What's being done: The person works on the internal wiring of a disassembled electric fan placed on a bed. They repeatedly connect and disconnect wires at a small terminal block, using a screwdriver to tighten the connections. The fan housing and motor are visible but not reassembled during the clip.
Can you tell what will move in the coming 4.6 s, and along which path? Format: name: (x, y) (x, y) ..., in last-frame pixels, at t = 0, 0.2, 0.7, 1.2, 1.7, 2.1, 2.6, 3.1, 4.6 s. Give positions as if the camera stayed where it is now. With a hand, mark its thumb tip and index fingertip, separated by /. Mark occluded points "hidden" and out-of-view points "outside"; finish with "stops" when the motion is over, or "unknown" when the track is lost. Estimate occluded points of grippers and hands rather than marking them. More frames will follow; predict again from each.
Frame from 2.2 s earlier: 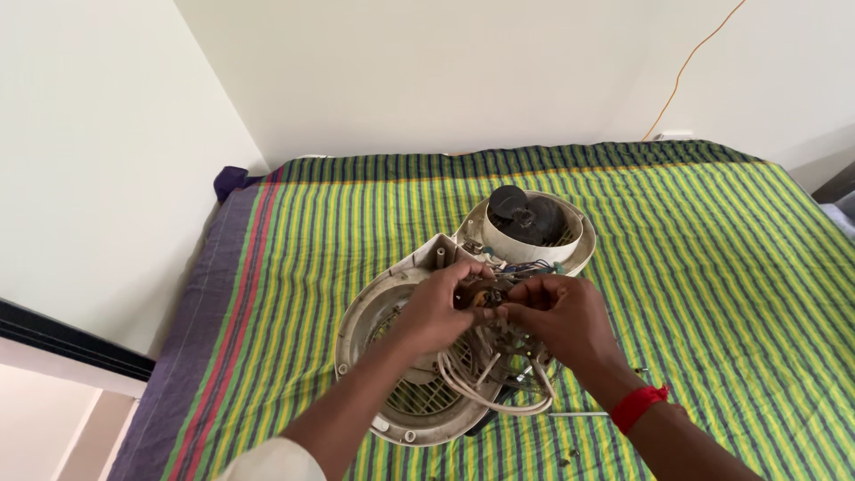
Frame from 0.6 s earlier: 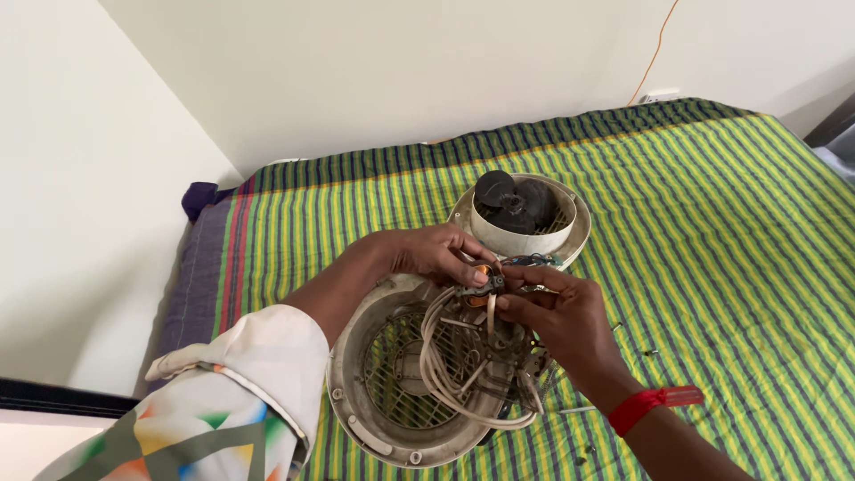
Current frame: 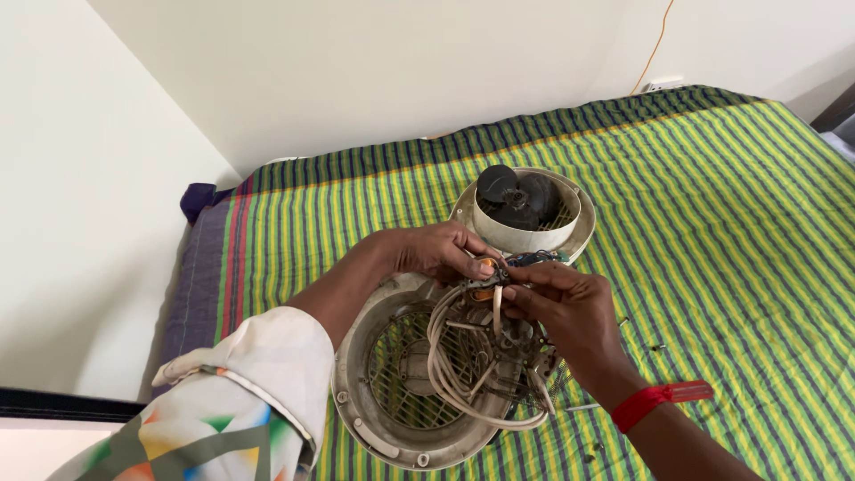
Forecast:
right hand: (514, 287)/(507, 274) (513, 288)/(506, 275) (508, 295)/(504, 279) (512, 292)/(502, 271) (516, 287)/(507, 276) (516, 286)/(507, 277) (514, 288)/(502, 275) (514, 292)/(505, 277) (506, 307)/(508, 270)

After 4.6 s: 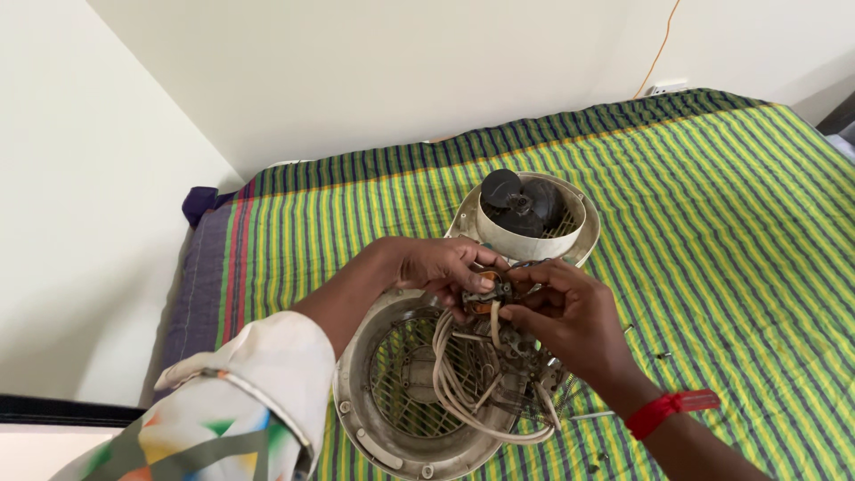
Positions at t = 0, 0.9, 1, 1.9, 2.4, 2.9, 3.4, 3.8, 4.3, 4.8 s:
small fan motor with white wires: (488, 287) (474, 292) (473, 293) (467, 296) (467, 292) (467, 294) (471, 292) (473, 292) (468, 296) (467, 299)
red-handled screwdriver: (655, 405) (655, 405) (655, 405) (655, 405) (655, 405) (654, 430) (658, 410) (687, 297) (589, 272) (591, 271)
left hand: (494, 287)/(513, 279) (479, 286)/(497, 273) (477, 288)/(489, 272) (469, 300)/(478, 273) (468, 298)/(474, 269) (469, 303)/(475, 275) (471, 295)/(476, 269) (469, 298)/(480, 272) (460, 299)/(478, 273) (458, 296)/(479, 276)
right hand: (510, 314)/(512, 277) (483, 321)/(501, 291) (482, 321)/(502, 295) (489, 325)/(503, 295) (691, 356)/(726, 380) (691, 382)/(706, 409) (728, 352)/(702, 356) (761, 274)/(741, 273) (662, 257)/(644, 269) (667, 265)/(656, 262)

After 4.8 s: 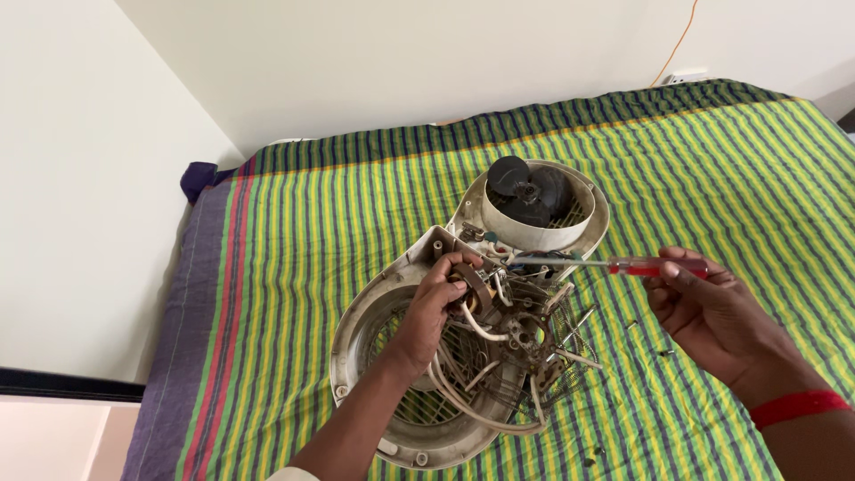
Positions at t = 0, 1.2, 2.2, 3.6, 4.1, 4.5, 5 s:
red-handled screwdriver: (609, 265) (573, 258) (569, 254) (561, 247) stops
right hand: (674, 262)/(663, 257) (622, 234)/(634, 237) (621, 229)/(637, 231) (629, 206)/(638, 215) (624, 212)/(628, 210) (625, 216)/(624, 221) (618, 212)/(619, 211)

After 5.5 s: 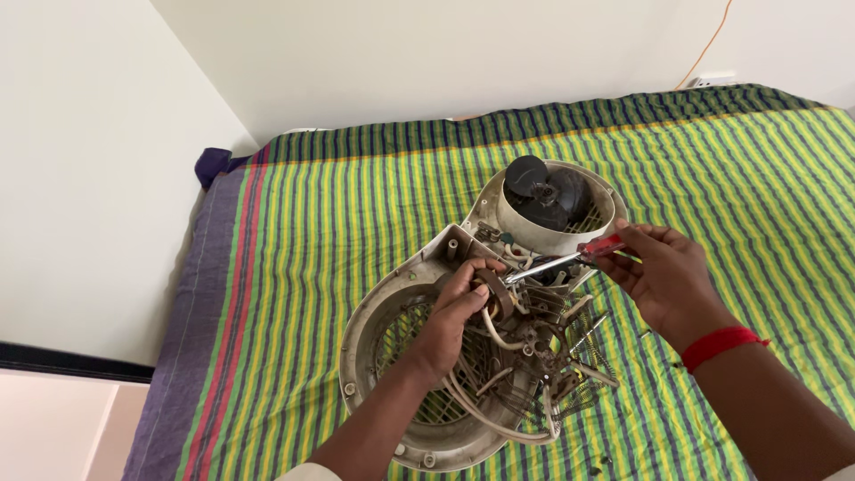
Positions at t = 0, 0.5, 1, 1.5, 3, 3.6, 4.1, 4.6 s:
small fan motor with white wires: (492, 294) (492, 293) (493, 293) (498, 290) (503, 293) (507, 301) (517, 312) (519, 303)
red-handled screwdriver: (576, 255) (579, 249) (580, 247) (586, 252) (580, 254) (681, 337) (630, 364) (632, 378)
left hand: (485, 287)/(504, 269) (486, 299)/(507, 271) (487, 297)/(507, 273) (486, 300)/(511, 269) (509, 302)/(519, 271) (520, 313)/(516, 278) (531, 339)/(533, 288) (523, 323)/(519, 276)
right hand: (625, 222)/(624, 231) (637, 224)/(636, 222) (642, 218)/(642, 219) (641, 221)/(645, 229) (620, 234)/(620, 241) (731, 366)/(716, 356) (635, 403)/(660, 405) (562, 320)/(567, 308)

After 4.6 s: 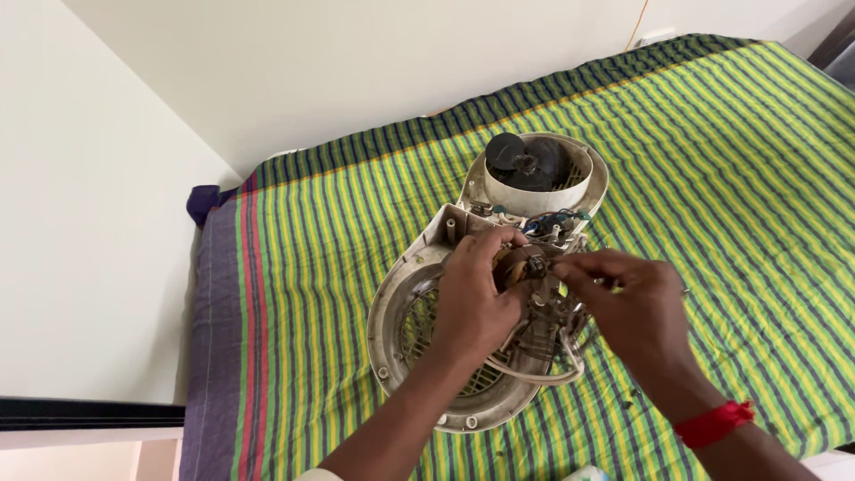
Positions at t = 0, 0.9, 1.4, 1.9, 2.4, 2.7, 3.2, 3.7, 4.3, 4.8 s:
red-handled screwdriver: (638, 313) (638, 337) stops
left hand: (531, 282)/(519, 239) (534, 287)/(529, 248) (539, 289)/(536, 250) (534, 279)/(522, 239) (538, 280)/(528, 242) (535, 280)/(526, 238) (538, 279)/(528, 242) (543, 280)/(528, 245) stops
right hand: (566, 273)/(568, 262) (553, 275)/(556, 267) (554, 276)/(553, 276) (550, 266)/(552, 260) stops

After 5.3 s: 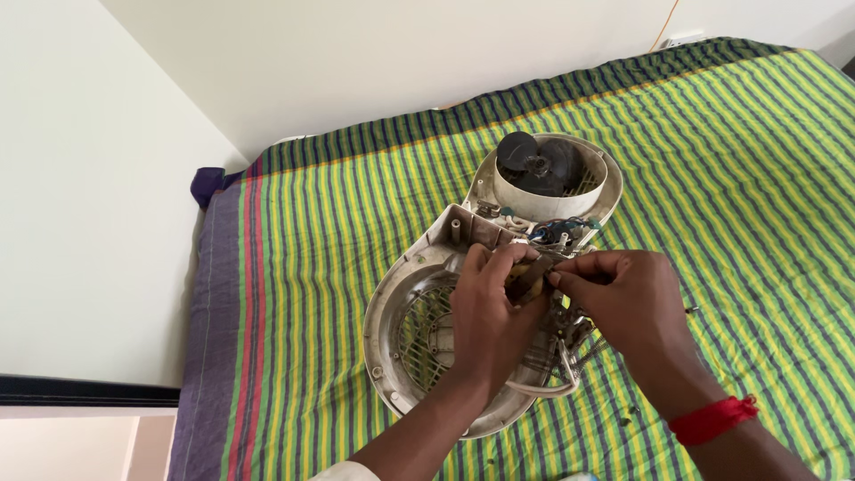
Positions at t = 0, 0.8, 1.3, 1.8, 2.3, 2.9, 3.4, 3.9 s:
small fan motor with white wires: (529, 278) (520, 278) (518, 277) (513, 272) (517, 276) (522, 278) stops
tiny dark nut: (492, 462) (492, 462) (492, 462) (492, 462) (492, 462) hidden hidden (576, 270)
left hand: (548, 294)/(533, 260) (541, 296)/(523, 255) (539, 299)/(524, 260) (526, 296)/(514, 253) (531, 298)/(520, 255) (536, 298)/(522, 258) (541, 298)/(525, 257) (544, 294)/(528, 253)
right hand: (558, 276)/(563, 277) (572, 266)/(562, 265) (586, 270)/(575, 261) (593, 415)/(593, 406) (521, 434)/(527, 424) (497, 457)/(500, 455) (529, 430)/(526, 428) (595, 274)/(586, 262)

